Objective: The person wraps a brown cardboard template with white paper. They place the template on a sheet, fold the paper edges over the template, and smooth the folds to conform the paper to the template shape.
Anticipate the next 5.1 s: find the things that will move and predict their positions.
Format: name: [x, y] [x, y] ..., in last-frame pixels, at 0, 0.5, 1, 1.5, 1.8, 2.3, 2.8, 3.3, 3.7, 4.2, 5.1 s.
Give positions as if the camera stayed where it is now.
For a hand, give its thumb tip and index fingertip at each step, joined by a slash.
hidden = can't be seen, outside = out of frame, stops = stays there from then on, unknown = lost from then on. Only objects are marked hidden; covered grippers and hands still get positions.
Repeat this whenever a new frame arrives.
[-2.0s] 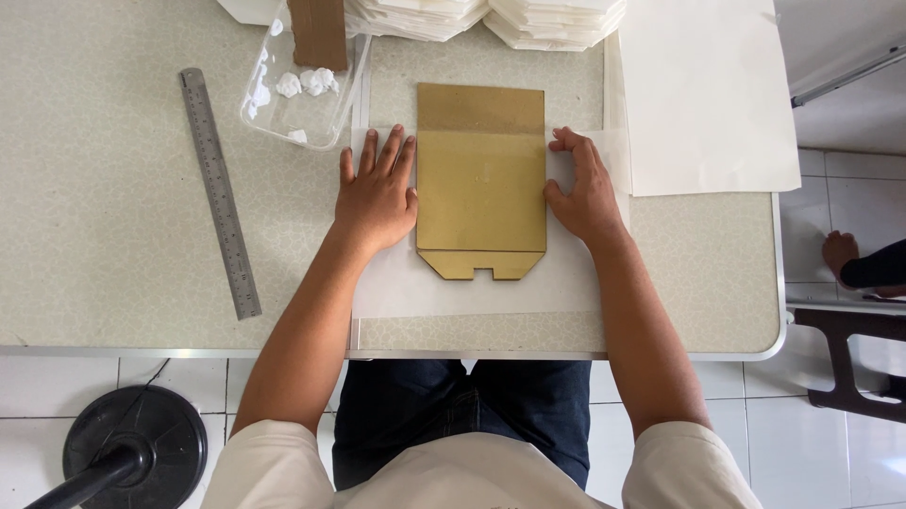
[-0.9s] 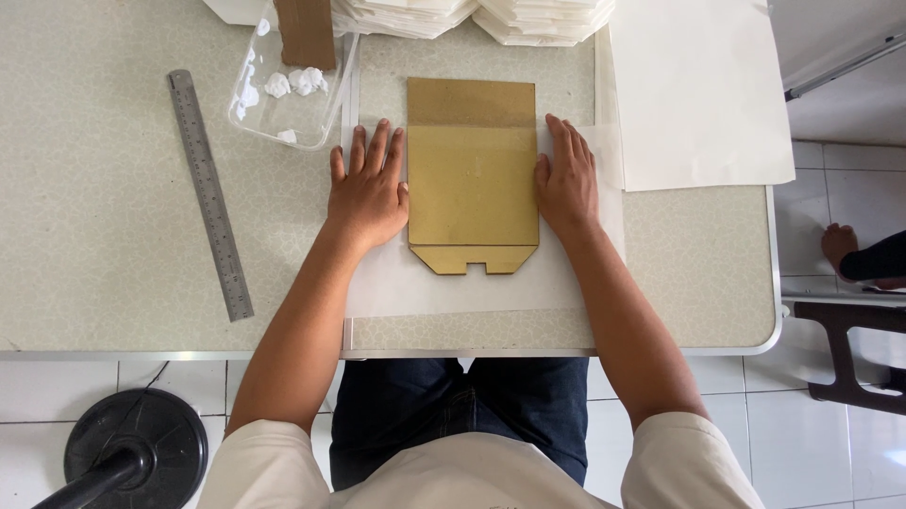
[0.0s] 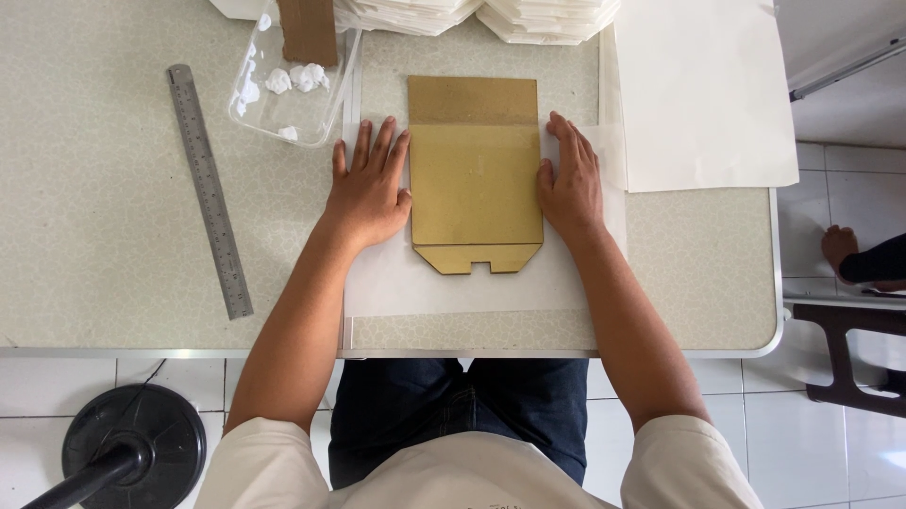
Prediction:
white wrapping paper sheet: [481, 226] [481, 226] [481, 226] [481, 226] [481, 226] [481, 226] [485, 225] [484, 225] [487, 225] [507, 225] [510, 223]
left hand: [402, 194]/[405, 135] [400, 184]/[407, 127] [399, 183]/[407, 129] [402, 182]/[407, 128] [404, 182]/[408, 128] [404, 182]/[407, 128] [405, 173]/[361, 121] [406, 171]/[389, 118] [403, 174]/[372, 108] [450, 183]/[424, 99] [472, 196]/[493, 141]
right hand: [551, 164]/[555, 114] [551, 164]/[547, 111] [551, 164]/[547, 112] [550, 165]/[545, 111] [550, 164]/[545, 112] [550, 163]/[543, 111] [552, 164]/[541, 114] [552, 165]/[542, 114] [551, 164]/[539, 116] stops

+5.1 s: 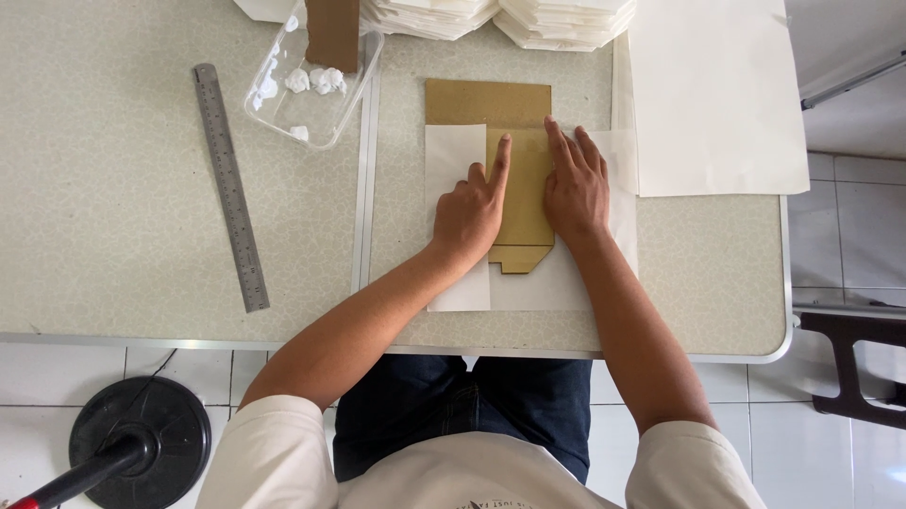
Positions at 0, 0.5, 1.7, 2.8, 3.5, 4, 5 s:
left hand: [484, 196]/[506, 142] [485, 196]/[509, 144] [483, 192]/[483, 142] [490, 188]/[495, 144] stops
right hand: [560, 170]/[548, 121] [560, 169]/[548, 121] [557, 169]/[540, 120] [470, 360]/[416, 291] [466, 363]/[422, 287] [478, 377]/[420, 292] [609, 213]/[683, 156]

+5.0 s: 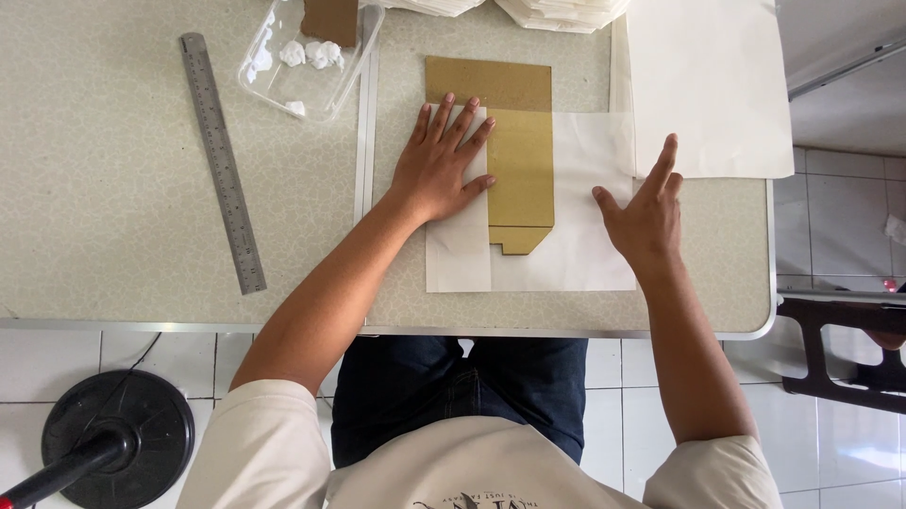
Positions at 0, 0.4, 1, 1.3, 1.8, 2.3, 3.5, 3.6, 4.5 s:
right hand: [601, 196]/[675, 138] [526, 232]/[530, 210] [457, 357]/[423, 301] [438, 322]/[409, 271] [434, 331]/[399, 290] [437, 336]/[404, 296] [560, 184]/[587, 131] [602, 175]/[642, 121] [619, 189]/[668, 133]

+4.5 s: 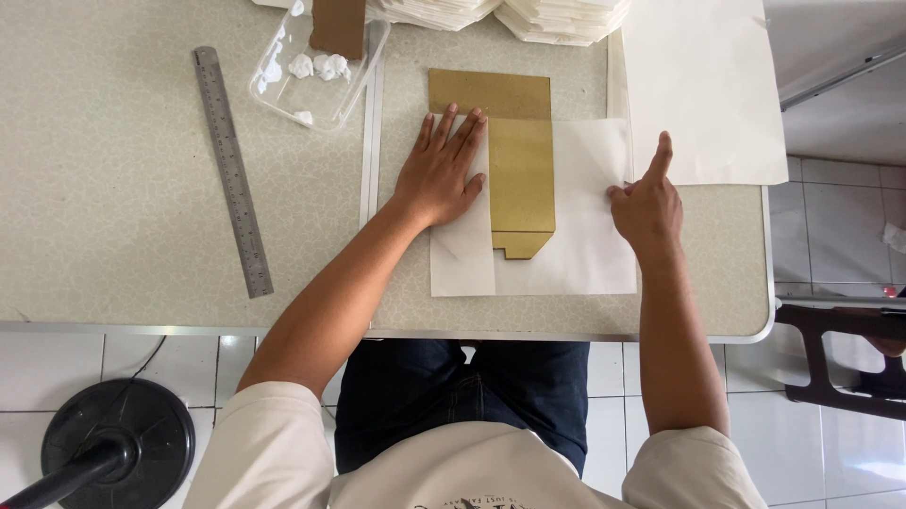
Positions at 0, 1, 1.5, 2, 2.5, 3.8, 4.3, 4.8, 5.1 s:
white wrapping paper sheet: [528, 208] [492, 206] stops
right hand: [618, 193]/[664, 138] [502, 166]/[500, 92] [481, 180]/[475, 116] [480, 192]/[471, 118] [510, 161]/[513, 97] [521, 170]/[545, 113] [529, 235]/[556, 161] [528, 273]/[551, 193] [541, 240]/[574, 164]

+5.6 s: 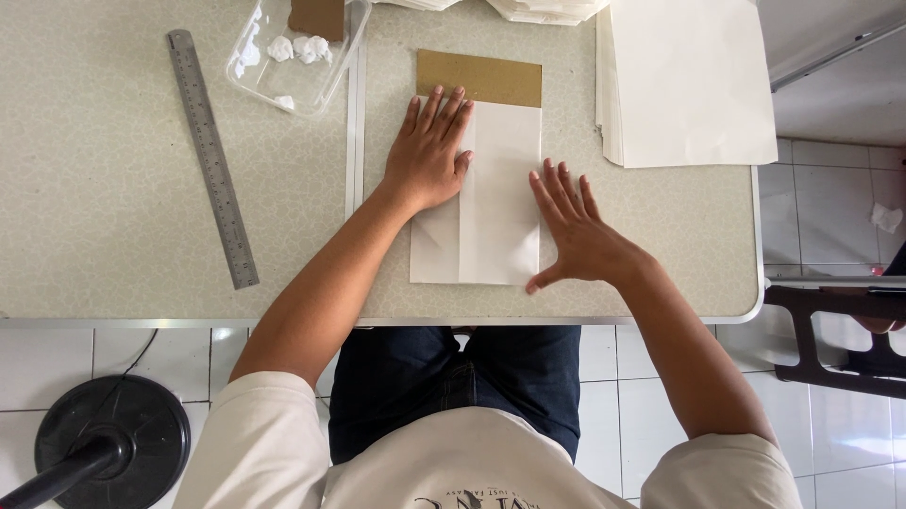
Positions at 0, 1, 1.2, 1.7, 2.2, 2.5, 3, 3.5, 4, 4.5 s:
left hand: [470, 152]/[469, 102] [467, 151]/[469, 104] [468, 151]/[470, 103] [471, 151]/[471, 102] [469, 146]/[471, 103] [468, 147]/[468, 101] [467, 146]/[467, 101] [463, 147]/[464, 104] [463, 153]/[467, 107] [438, 150]/[453, 111]
right hand: [524, 295]/[532, 174] [456, 337]/[419, 271] [488, 259]/[474, 209] [473, 155]/[494, 107] [458, 192]/[476, 144] [486, 153]/[514, 108] [486, 142]/[486, 93] [495, 129]/[516, 72] [473, 155]/[484, 101] [475, 156]/[484, 103]

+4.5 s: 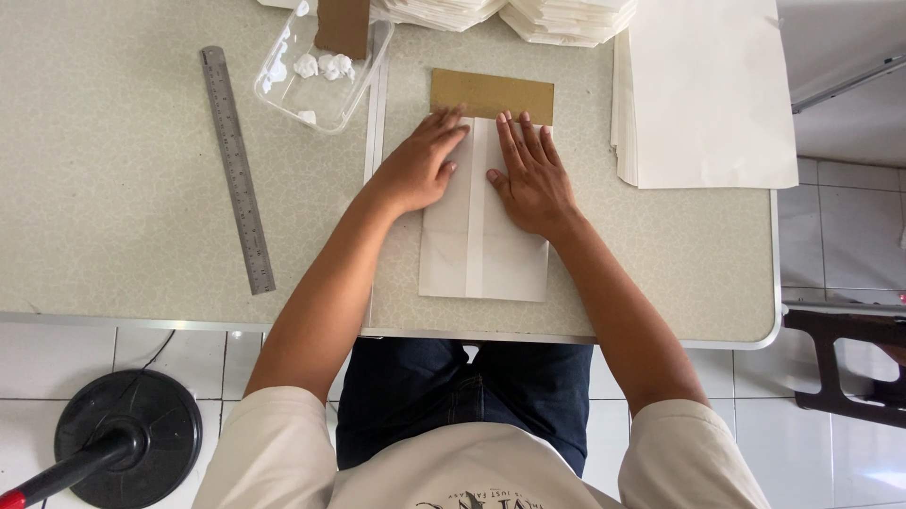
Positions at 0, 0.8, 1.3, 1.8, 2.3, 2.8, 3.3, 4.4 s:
clear plastic glue container: [324, 64] [324, 64] [316, 63] [320, 62] [341, 55] [349, 54] [337, 56] [331, 62]
left hand: [453, 162]/[469, 125] [459, 163]/[471, 124] [450, 162]/[456, 114] [453, 162]/[463, 114] [450, 159]/[459, 111] [443, 165]/[450, 119] [447, 161]/[452, 118] [447, 154]/[454, 112]
right hand: [488, 170]/[500, 119] [472, 145]/[482, 90] [308, 149]/[292, 98] [316, 128]/[304, 120] [358, 123]/[345, 121] [368, 124]/[343, 118] [351, 131]/[341, 99] [468, 129]/[461, 98]

